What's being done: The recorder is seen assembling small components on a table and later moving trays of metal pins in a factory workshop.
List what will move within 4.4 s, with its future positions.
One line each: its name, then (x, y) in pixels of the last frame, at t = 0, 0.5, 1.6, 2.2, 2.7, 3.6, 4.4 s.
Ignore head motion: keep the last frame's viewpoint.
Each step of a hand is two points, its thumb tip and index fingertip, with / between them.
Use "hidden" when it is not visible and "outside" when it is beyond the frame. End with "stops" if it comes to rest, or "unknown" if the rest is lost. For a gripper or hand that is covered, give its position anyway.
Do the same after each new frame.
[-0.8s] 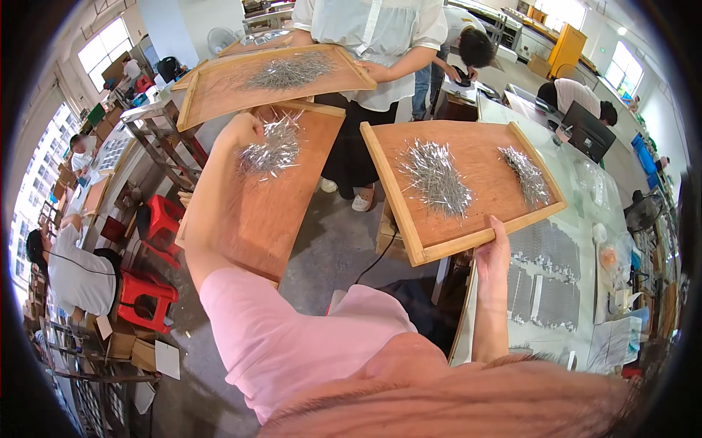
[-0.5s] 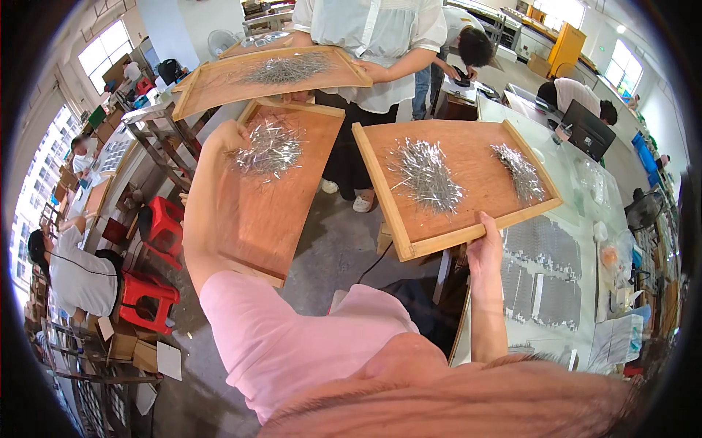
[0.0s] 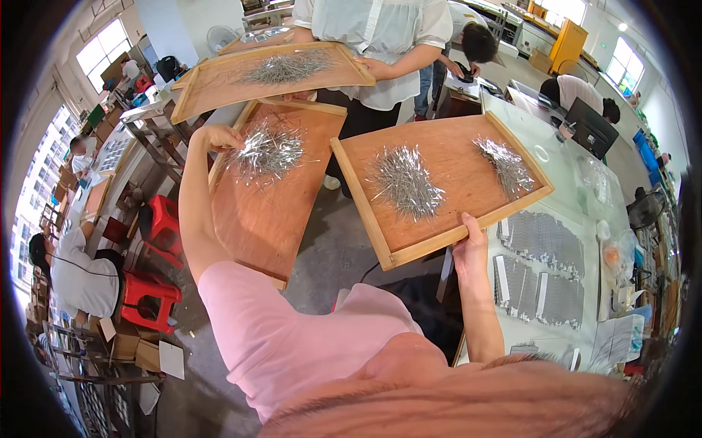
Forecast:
wooden tray with two piles of metal pins: (442, 182) (430, 187) (452, 186) (539, 184) (543, 146) (530, 158) (531, 165)
left hand: (244, 148)/(242, 145) (257, 142)/(254, 142) (420, 147)/(434, 141) (488, 148)/(481, 146) (491, 128)/(495, 132) (493, 137)/(495, 141) (497, 154)/(489, 154)
right hand: (466, 211)/(465, 208) (447, 219)/(447, 213) (478, 220)/(477, 212) (555, 221)/(552, 218) (564, 213)/(547, 207) (483, 335)/(477, 324) (442, 336)/(437, 330)

